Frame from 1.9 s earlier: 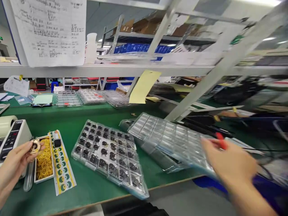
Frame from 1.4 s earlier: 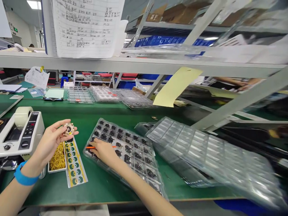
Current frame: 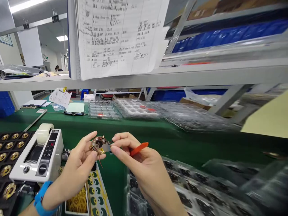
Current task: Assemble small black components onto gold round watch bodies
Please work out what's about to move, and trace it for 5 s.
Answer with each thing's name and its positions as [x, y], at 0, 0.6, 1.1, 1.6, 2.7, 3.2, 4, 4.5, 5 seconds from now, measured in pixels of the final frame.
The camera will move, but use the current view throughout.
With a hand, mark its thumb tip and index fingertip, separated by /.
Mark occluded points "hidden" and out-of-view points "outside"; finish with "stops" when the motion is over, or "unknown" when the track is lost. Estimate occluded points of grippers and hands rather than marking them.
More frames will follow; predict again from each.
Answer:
orange plastic stick: [136, 151] [135, 153] [133, 157] [120, 156] [125, 172] [125, 177] [135, 167] [121, 174] [122, 161]
gold round watch body: [99, 145] [104, 147] [104, 149] [99, 146] [97, 154] [97, 157] [94, 154] [93, 157] [93, 151]
small flat black component: [106, 148] [105, 148] [103, 150] [99, 148] hidden hidden [95, 155] hidden hidden
left hand: [99, 149]/[98, 132] [103, 154]/[105, 137] [107, 155]/[104, 143] [105, 146]/[98, 142] [105, 155]/[101, 148] [100, 158]/[104, 150] [100, 151]/[94, 152] [104, 161]/[93, 160] [96, 150]/[101, 153]
right hand: [110, 145]/[113, 154] [111, 146]/[110, 155] [109, 147]/[108, 154] [104, 147]/[104, 152] [106, 152]/[102, 152] [105, 155]/[101, 155] [113, 148]/[110, 148] [104, 154]/[106, 168] [100, 148]/[111, 169]

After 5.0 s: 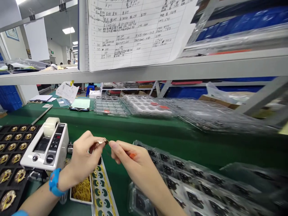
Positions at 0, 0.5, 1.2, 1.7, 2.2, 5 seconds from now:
orange plastic stick: [131, 155] [128, 154] [123, 152] [132, 148] [129, 146] [182, 142]
gold round watch body: [99, 144] [101, 147] [105, 151] [112, 154] [111, 150] hidden
left hand: [103, 143]/[108, 146] [55, 179]/[62, 187] [60, 164]/[59, 178] [108, 152]/[105, 165] [107, 151]/[106, 163] [32, 138]/[35, 134]

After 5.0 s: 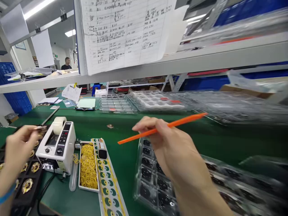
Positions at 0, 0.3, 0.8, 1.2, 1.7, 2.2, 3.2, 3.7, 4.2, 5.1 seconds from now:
orange plastic stick: [163, 127] [172, 152] [125, 156] [136, 150] [128, 153] [156, 146] [126, 146] [98, 150] [153, 170] [143, 136]
gold round watch body: [40, 129] [93, 126] [93, 125] [100, 129] [101, 130] [99, 132] [108, 142] [83, 119] [86, 121] [109, 134]
left hand: [47, 132]/[48, 129] [92, 125]/[91, 115] [92, 124]/[92, 116] [100, 127]/[100, 119] [100, 128]/[100, 121] [106, 130]/[101, 126] [110, 144]/[116, 131] [87, 125]/[85, 112] [90, 128]/[89, 113] [107, 140]/[112, 125]
right hand: [156, 119]/[135, 132] [143, 141]/[130, 141] [116, 146]/[102, 146] [120, 139]/[110, 137] [115, 143]/[105, 139] [139, 138]/[122, 133] [114, 136]/[113, 141] [98, 148]/[97, 151] [157, 168]/[149, 171] [118, 133]/[118, 141]

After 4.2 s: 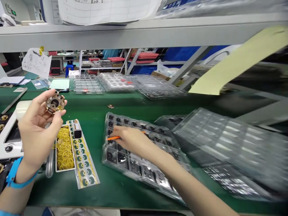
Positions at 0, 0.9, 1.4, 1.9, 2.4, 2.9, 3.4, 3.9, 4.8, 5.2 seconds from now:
orange plastic stick: [115, 138] [121, 113] [115, 116] [104, 123] [102, 126] [109, 135] [109, 137] [107, 140] [112, 132] [111, 123]
gold round watch body: [55, 103] [85, 117] [87, 117] [83, 117] [77, 122] [81, 126] [80, 128] [78, 124] [77, 127] [71, 122]
small flat black component: hidden [88, 117] [88, 118] [82, 118] hidden hidden hidden [80, 126] hidden hidden
left hand: [62, 112]/[58, 91] [82, 124]/[88, 105] [85, 125]/[92, 106] [87, 117]/[86, 111] [79, 122]/[82, 124] [89, 124]/[84, 118] [85, 126]/[87, 121] [82, 121]/[78, 121] [89, 127]/[81, 127] [75, 118]/[82, 116]
right hand: [118, 136]/[112, 140] [94, 114]/[95, 123] [95, 114]/[94, 122] [91, 115]/[90, 119] [89, 119]/[84, 120] [88, 121]/[83, 121] [88, 123]/[85, 125] [91, 122]/[91, 122] [85, 123]/[94, 139] [83, 116]/[92, 134]

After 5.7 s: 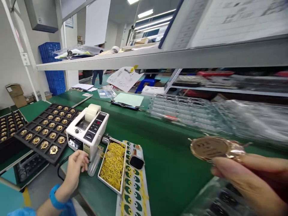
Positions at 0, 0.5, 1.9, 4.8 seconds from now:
orange plastic stick: [261, 185] [260, 190] [248, 162] [166, 150]
gold round watch body: [166, 141] [184, 145] [182, 153] hidden
left hand: [86, 149]/[88, 157] [85, 147]/[83, 152] [175, 147]/[156, 153] unknown

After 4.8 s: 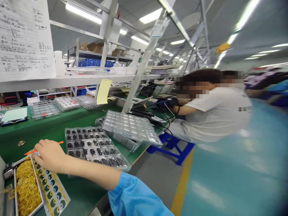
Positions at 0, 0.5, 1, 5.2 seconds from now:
orange plastic stick: [44, 148] [68, 192] outside hidden
right hand: [33, 156]/[37, 153] [65, 195]/[63, 197] outside unknown

